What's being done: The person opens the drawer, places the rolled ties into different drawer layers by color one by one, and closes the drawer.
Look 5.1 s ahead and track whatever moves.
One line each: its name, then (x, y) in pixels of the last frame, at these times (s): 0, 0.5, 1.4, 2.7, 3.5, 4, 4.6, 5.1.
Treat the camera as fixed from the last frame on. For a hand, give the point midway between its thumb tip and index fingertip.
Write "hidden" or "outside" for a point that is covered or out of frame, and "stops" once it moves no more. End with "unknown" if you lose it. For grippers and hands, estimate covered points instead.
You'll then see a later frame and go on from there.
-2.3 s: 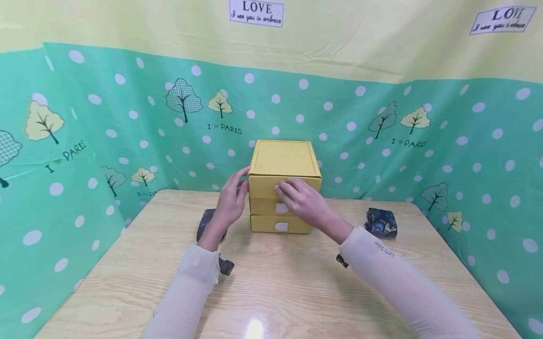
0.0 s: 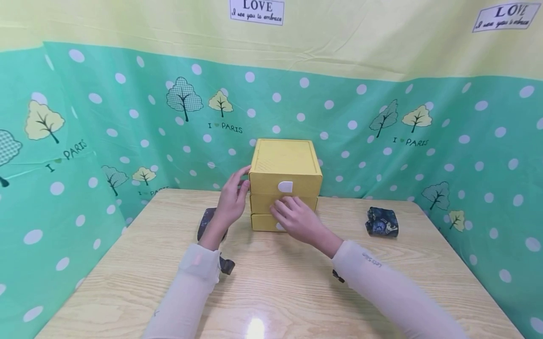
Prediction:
yellow drawer with white tab: (271, 205) (271, 205) (271, 206) (280, 208) (282, 210) (283, 211) stops
right hand: (272, 212) (274, 208) (275, 209) (275, 219) (276, 223) (276, 226) (275, 230) (275, 231)

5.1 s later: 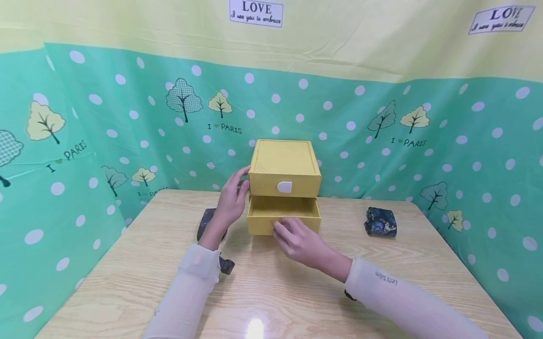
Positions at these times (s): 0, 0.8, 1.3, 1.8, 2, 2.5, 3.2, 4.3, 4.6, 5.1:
yellow drawer with white tab: (283, 215) (283, 217) (283, 218) (283, 219) (283, 220) (283, 220) (284, 222) (283, 226) stops
right hand: (275, 231) (275, 236) (275, 237) (274, 239) (274, 240) (274, 242) (274, 246) (274, 256) (273, 258) (271, 263)

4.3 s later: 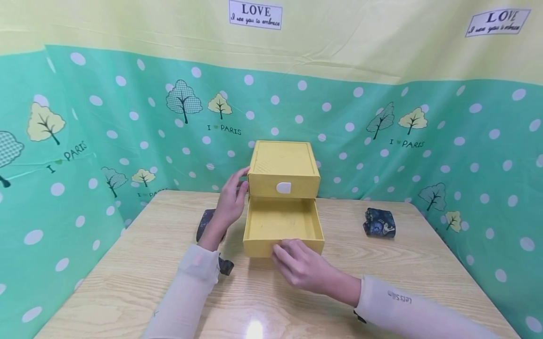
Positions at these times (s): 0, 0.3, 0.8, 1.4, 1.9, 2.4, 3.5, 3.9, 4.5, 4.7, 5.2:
right hand: (273, 256) (272, 258) (270, 263) (271, 267) (276, 257) (311, 226) (373, 215) (374, 219) (377, 224) (376, 222) (375, 219)

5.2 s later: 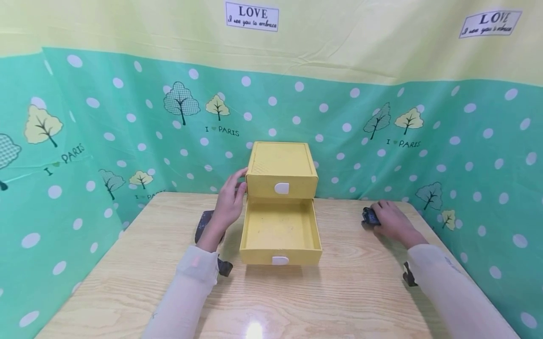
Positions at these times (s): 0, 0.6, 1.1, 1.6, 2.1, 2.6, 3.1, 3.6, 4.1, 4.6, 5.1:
rolled blue floral tie: (372, 217) (371, 210) (366, 203) (353, 202) (336, 204) (312, 207) (290, 213) (281, 220) (282, 224) (283, 229) (283, 229)
right hand: (372, 219) (373, 212) (369, 205) (356, 204) (336, 208) (312, 211) (291, 215) (279, 221) (277, 228) (278, 232) (275, 236)

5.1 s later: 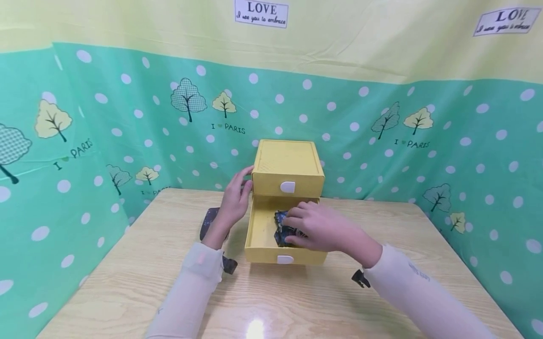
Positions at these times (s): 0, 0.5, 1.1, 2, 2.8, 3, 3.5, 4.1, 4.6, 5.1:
right hand: (281, 235) (273, 251) (266, 273) (276, 263) (275, 257) (275, 256) (277, 254) (278, 248) (279, 242) (279, 238)

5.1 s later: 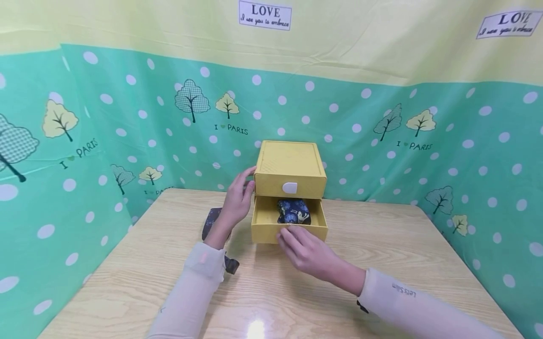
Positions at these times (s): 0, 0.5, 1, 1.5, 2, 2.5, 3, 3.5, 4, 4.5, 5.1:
yellow drawer with white tab: (288, 223) (289, 222) (289, 219) (289, 217) (289, 214) (289, 212) (287, 210) (285, 210) (282, 210) stops
right hand: (281, 239) (281, 235) (280, 231) (280, 228) (280, 225) (280, 221) (279, 218) (279, 219) (276, 219) (277, 216) (279, 211)

